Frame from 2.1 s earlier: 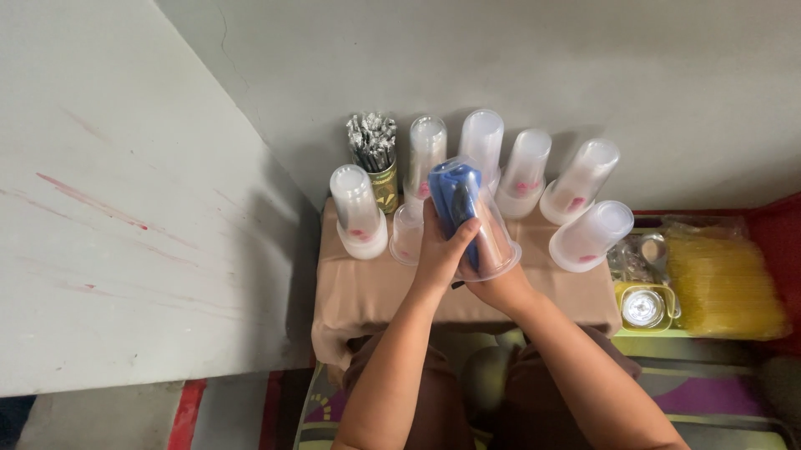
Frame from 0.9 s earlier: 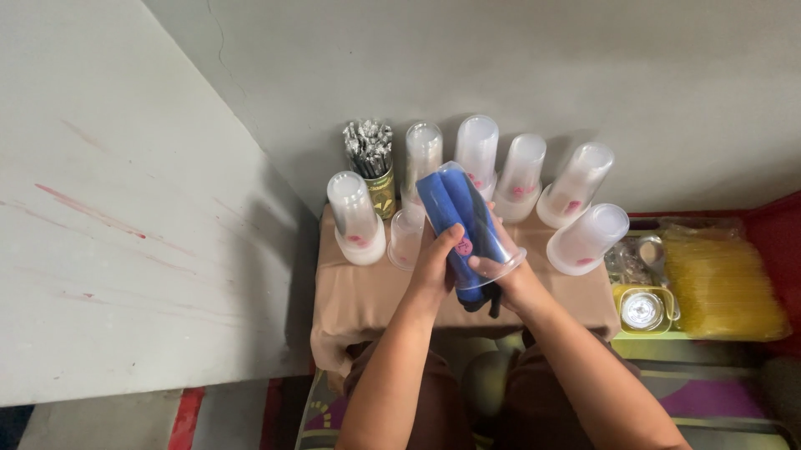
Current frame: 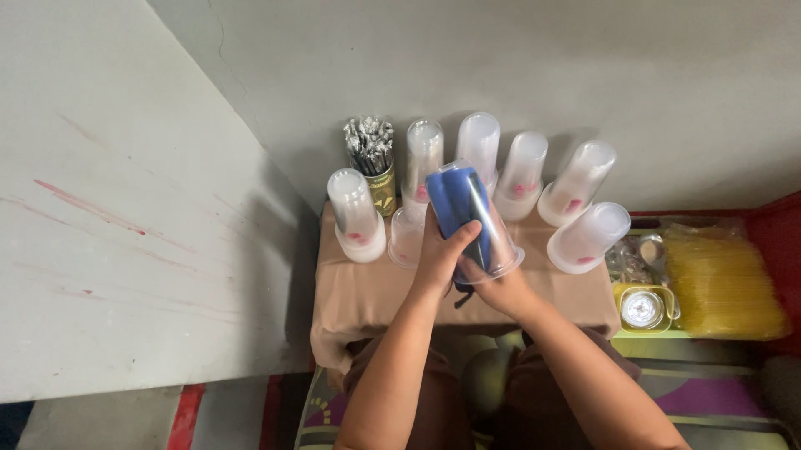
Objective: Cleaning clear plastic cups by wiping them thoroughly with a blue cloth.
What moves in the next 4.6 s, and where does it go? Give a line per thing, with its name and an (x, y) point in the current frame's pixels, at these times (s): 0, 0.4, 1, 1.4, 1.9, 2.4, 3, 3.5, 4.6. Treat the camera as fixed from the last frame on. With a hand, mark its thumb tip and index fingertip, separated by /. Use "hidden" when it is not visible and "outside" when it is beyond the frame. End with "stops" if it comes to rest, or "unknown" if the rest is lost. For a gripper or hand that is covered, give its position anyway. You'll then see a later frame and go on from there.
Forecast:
blue cloth with black trim: (459, 221) (474, 222) (459, 216) (473, 228) (475, 218) (460, 212) (466, 229) (477, 223) (466, 213)
left hand: (487, 223)/(450, 191) (470, 219)/(448, 186) (501, 226)/(445, 182) (478, 220)/(454, 199) (483, 224)/(456, 191) (503, 233)/(458, 187) (478, 222)/(455, 198) (466, 219)/(449, 191) (501, 235)/(458, 188)
right hand: (460, 260)/(478, 198) (465, 250)/(494, 192) (462, 256)/(471, 197) (486, 246)/(493, 195) (474, 250)/(489, 186) (468, 257)/(483, 193) (460, 259)/(485, 196) (477, 247)/(496, 191) (467, 256)/(478, 198)

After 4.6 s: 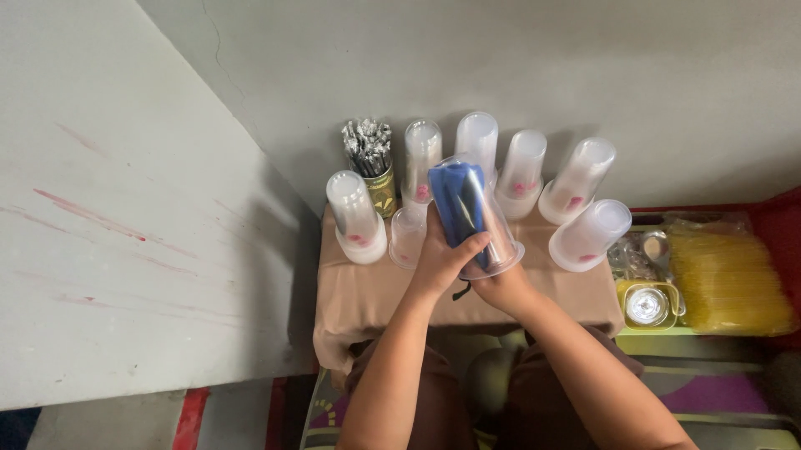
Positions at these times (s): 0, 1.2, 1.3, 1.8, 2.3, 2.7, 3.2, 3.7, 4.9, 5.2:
clear plastic cup with pink sticker: (474, 219) (474, 217) (472, 215) (467, 220) (468, 216) (472, 216) (450, 209) (424, 199) (473, 220) (470, 220)
blue cloth with black trim: (461, 214) (459, 209) (458, 212) (454, 225) (456, 225) (459, 213) (449, 226) (470, 268) (511, 224) (512, 226)
left hand: (496, 235)/(454, 189) (475, 221)/(449, 191) (477, 223)/(442, 192) (482, 225)/(442, 192) (466, 219)/(435, 190) (471, 221)/(438, 187) (471, 225)/(418, 190) (438, 215)/(387, 183) (488, 230)/(453, 192) (480, 231)/(454, 192)
right hand: (463, 257)/(472, 198) (456, 230)/(488, 185) (450, 247)/(471, 187) (459, 254)/(475, 187) (456, 255)/(476, 193) (454, 255)/(457, 215) (456, 285)/(456, 232) (475, 261)/(470, 215) (535, 219)/(528, 176) (516, 217)/(521, 178)

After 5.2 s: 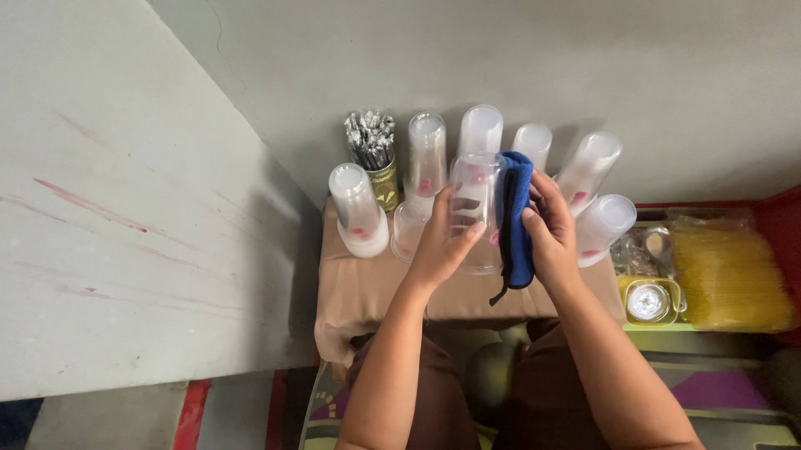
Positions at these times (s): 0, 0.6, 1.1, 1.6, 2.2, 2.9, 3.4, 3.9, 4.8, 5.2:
clear plastic cup with pink sticker: (474, 214) (469, 220) (487, 238) (493, 258) (487, 276) (483, 247) (478, 263) (490, 262) (493, 238) (484, 226)
blue cloth with black trim: (517, 220) (507, 225) (522, 226) (532, 225) (528, 233) (523, 223) (521, 229) (527, 230) (523, 230) (516, 227)
left hand: (485, 224)/(459, 185) (484, 228)/(465, 187) (497, 237)/(487, 205) (509, 248)/(498, 230) (511, 262)/(503, 246) (511, 255)/(472, 214) (507, 263)/(485, 231) (507, 256)/(503, 234) (514, 245)/(479, 210) (501, 231)/(467, 196)
right hand: (522, 211)/(527, 171) (501, 234)/(517, 181) (545, 210)/(549, 166) (560, 205)/(548, 168) (529, 230)/(509, 200) (516, 206)/(509, 182) (512, 218)/(502, 193) (543, 210)/(525, 189) (545, 200)/(543, 178) (530, 217)/(541, 179)

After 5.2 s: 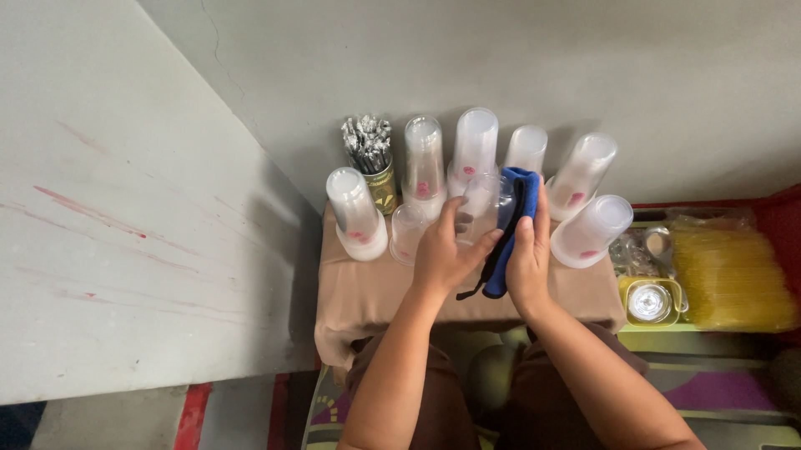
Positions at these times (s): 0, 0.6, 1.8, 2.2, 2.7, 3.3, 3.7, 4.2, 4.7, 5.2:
clear plastic cup with pink sticker: (481, 229) (479, 234) (470, 237) (480, 243) (468, 237) (458, 238) (454, 241) (452, 242) (452, 247) (454, 248)
blue cloth with black trim: (512, 230) (512, 229) (505, 227) (511, 231) (506, 229) (495, 233) (490, 233) stops
left hand: (498, 234)/(464, 200) (499, 234)/(470, 206) (491, 236)/(451, 204) (497, 234)/(473, 212) (472, 222)/(455, 206) (480, 236)/(440, 197) (472, 235)/(437, 202) (446, 215)/(443, 201) (465, 221)/(445, 207) (468, 225)/(450, 207)
right hand: (526, 220)/(536, 182) (525, 213)/(541, 173) (504, 219)/(521, 177) (515, 218)/(527, 180) (506, 228)/(531, 178) (503, 233)/(513, 179) (491, 239)/(495, 182) (469, 242)/(494, 183) (483, 234)/(499, 184) (481, 237)/(497, 190)

